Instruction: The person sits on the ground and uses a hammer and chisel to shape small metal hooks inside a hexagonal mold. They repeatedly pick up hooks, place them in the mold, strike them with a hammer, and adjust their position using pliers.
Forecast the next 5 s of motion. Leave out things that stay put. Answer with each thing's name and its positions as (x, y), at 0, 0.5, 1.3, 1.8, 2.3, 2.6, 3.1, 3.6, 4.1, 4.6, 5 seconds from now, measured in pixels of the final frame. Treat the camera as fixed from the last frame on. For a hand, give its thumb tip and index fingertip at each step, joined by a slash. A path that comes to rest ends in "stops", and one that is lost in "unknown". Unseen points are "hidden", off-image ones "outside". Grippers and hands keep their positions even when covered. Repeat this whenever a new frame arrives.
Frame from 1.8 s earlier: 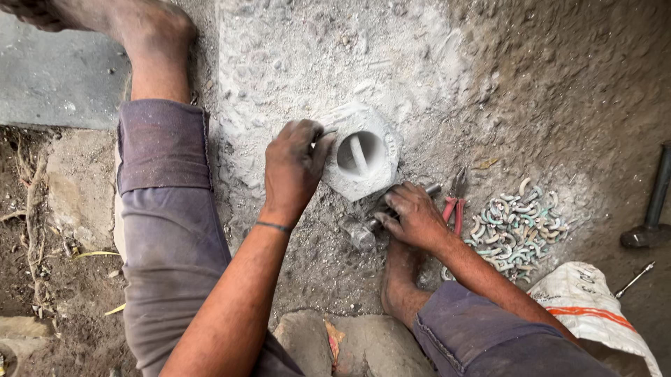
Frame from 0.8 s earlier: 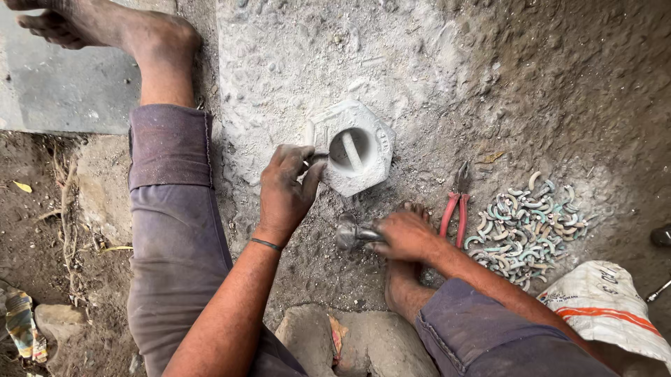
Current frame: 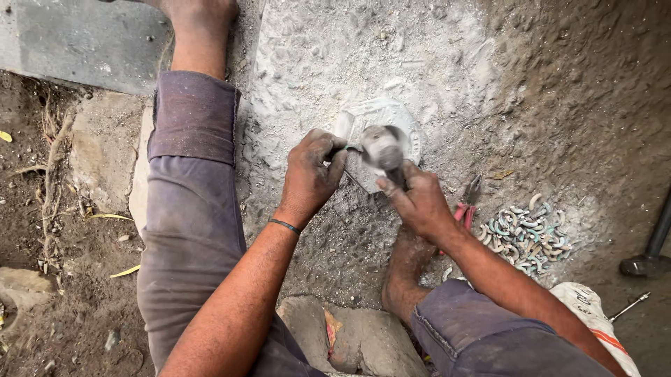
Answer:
steel-handled hammer: (385, 153) (394, 160) (378, 173) (368, 169) (376, 176) (429, 157) (397, 168) (385, 207) (377, 221) (409, 190) (381, 147)
left hand: (345, 153)/(344, 145) (346, 154)/(346, 147) (336, 146)/(340, 142) (313, 150)/(327, 134) (313, 150)/(327, 130) (311, 151)/(325, 131) (312, 150)/(322, 138) (354, 162)/(336, 156) (346, 156)/(344, 150) (334, 142)/(334, 138) (342, 144)/(342, 139)
right hand: (384, 176)/(387, 176) (387, 182)/(394, 194) (382, 194)/(379, 182) (376, 181)/(378, 175) (377, 191)/(380, 175) (413, 187)/(414, 175) (392, 198)/(399, 197) (383, 231)/(390, 224) (379, 248)/(391, 241) (413, 219)/(407, 204) (387, 178)/(399, 184)

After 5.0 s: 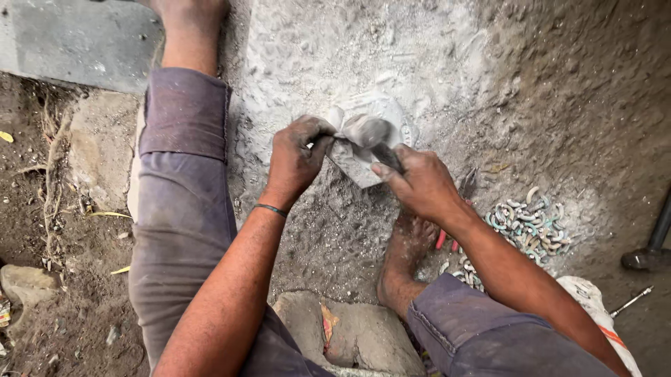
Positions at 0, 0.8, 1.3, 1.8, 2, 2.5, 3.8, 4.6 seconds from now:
steel-handled hammer: (372, 138) (409, 161) (407, 145) (407, 161) (370, 158) (363, 243) (363, 229) (363, 229)
hexagonal metal mold block: (371, 140) (371, 140) (371, 140) (371, 140) (371, 140) (371, 140) (371, 140) (393, 111)
small metal hook piece: (340, 137) (344, 137) (344, 139) (346, 142) (339, 144) (359, 153) (318, 139) (319, 140)
left hand: (332, 136)/(333, 132) (332, 137)/(332, 132) (332, 137)/(334, 131) (334, 143)/(334, 138) (335, 144)/(335, 140) (352, 157)/(357, 156) (333, 129)/(339, 125) (327, 132)/(331, 126)
right hand: (380, 170)/(392, 176) (394, 181)/(395, 166) (402, 180)/(409, 177) (395, 190)/(398, 172) (374, 186)/(387, 186) (379, 236)/(389, 226) (398, 167)/(406, 163) (396, 133)/(410, 114)

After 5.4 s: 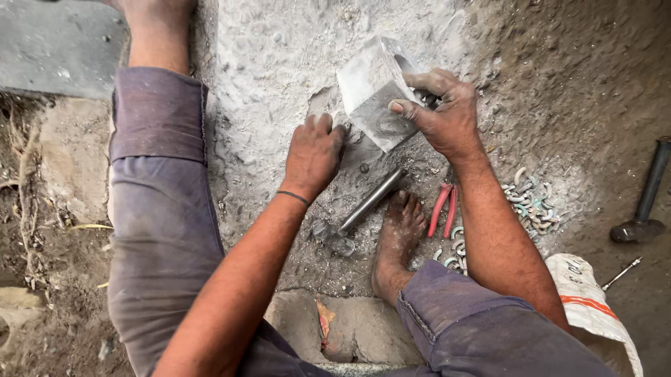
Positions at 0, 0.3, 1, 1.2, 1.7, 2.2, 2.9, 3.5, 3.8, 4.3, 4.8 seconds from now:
steel-handled hammer: (352, 220) (352, 220) (352, 220) (352, 227) (368, 187) (380, 137) (363, 143) (404, 141) (353, 128) (346, 127) (375, 118)
hexagonal metal mold block: (380, 94) (388, 88) (358, 124) stops
left hand: (335, 142)/(338, 135) (328, 151)/(326, 157) (318, 138)/(320, 131) (324, 140)/(321, 123) (323, 137)/(322, 126) (324, 136)/(322, 128) (328, 136)/(324, 135) (331, 132)/(327, 134) stops
right hand: (390, 106)/(400, 84) (401, 88)/(408, 71) (359, 208)/(367, 198) (369, 224)/(362, 204) (391, 204)/(393, 206) (398, 169)/(396, 169) (376, 169)/(382, 174) (411, 168)/(407, 166) (380, 157)/(388, 152) (378, 152)/(390, 160) (399, 153)/(399, 155)

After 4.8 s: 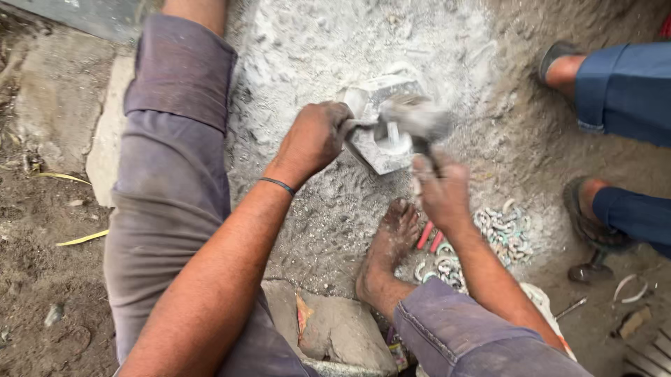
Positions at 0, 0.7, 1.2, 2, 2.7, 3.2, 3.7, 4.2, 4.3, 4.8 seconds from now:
steel-handled hammer: (417, 120) (391, 145) (361, 213) (370, 199) stops
small metal hook piece: (362, 124) (357, 128) (379, 129) (415, 131) (395, 148) (395, 153) (395, 157) (400, 153) (391, 156) (394, 147)
left hand: (354, 123)/(347, 125) (353, 129)/(346, 128) (386, 148)/(385, 151) (365, 167)/(380, 144) (368, 146)/(358, 139) (365, 137)/(351, 137) (369, 145)/(357, 143) (371, 154)/(365, 147) (369, 158)/(361, 153) (399, 152)/(403, 138)
right hand: (418, 160)/(412, 162) (393, 176)/(393, 170) (383, 207)/(390, 204) (417, 141)/(428, 132) (396, 160)/(402, 154) (404, 164)/(406, 154) (400, 166)/(405, 157) (397, 159)/(402, 156) stops

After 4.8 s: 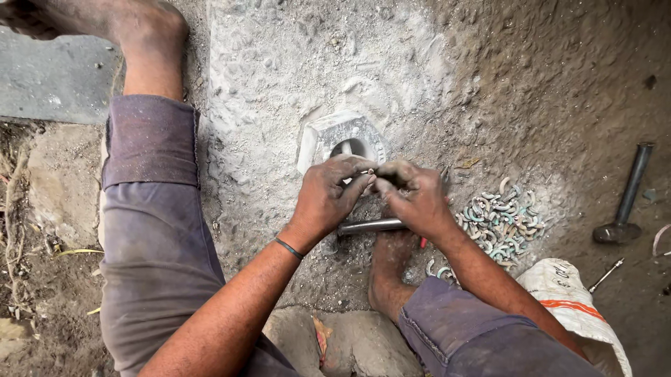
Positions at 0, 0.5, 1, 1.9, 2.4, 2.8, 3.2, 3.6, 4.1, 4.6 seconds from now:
left hand: (373, 179)/(374, 164) (365, 168)/(356, 147) (320, 154)/(317, 148) (328, 150)/(327, 148) (348, 172)/(340, 173) (341, 165)/(335, 162) (357, 163)/(350, 165) (363, 159)/(355, 156) stops
right hand: (381, 185)/(381, 176) (383, 172)/(389, 163) (364, 175)/(369, 165) (365, 173)/(369, 168) (374, 187)/(378, 185) (376, 167)/(381, 143) (378, 159)/(379, 150) (379, 146)/(383, 136) (379, 150)/(385, 137) (375, 146)/(384, 130)

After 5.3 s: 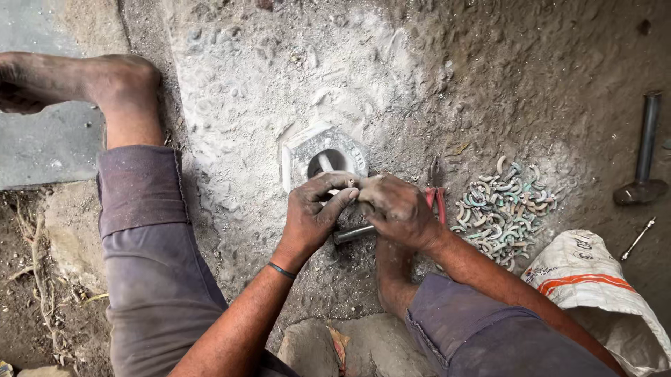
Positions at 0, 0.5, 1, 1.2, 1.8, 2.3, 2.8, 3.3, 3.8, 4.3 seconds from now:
red-handled pliers: (435, 195) (430, 192) (409, 192) (391, 195) (389, 195) (388, 194) (384, 201) (373, 211) (399, 225) (420, 182)
small metal hook piece: (351, 184) (345, 180) (341, 184) (335, 179) (338, 180) (338, 183) (326, 179) (321, 181) (321, 170) (320, 157)
left hand: (354, 193)/(357, 181) (345, 189)/(346, 180) (343, 192)/(342, 185) (335, 186)/(334, 181) (336, 188)/(336, 176) (337, 190)/(337, 179) (333, 184)/(332, 173) (308, 166)/(318, 166) (142, 125)/(159, 126) (320, 162)/(318, 147)
right hand: (361, 201)/(365, 198) (425, 201)/(454, 185) (407, 215)/(420, 207) (394, 223)/(394, 215) (400, 224)/(399, 209) (405, 223)/(401, 203) (394, 229)/(393, 226) (385, 238)/(381, 226) (414, 248)/(413, 239) (419, 212)/(418, 220)

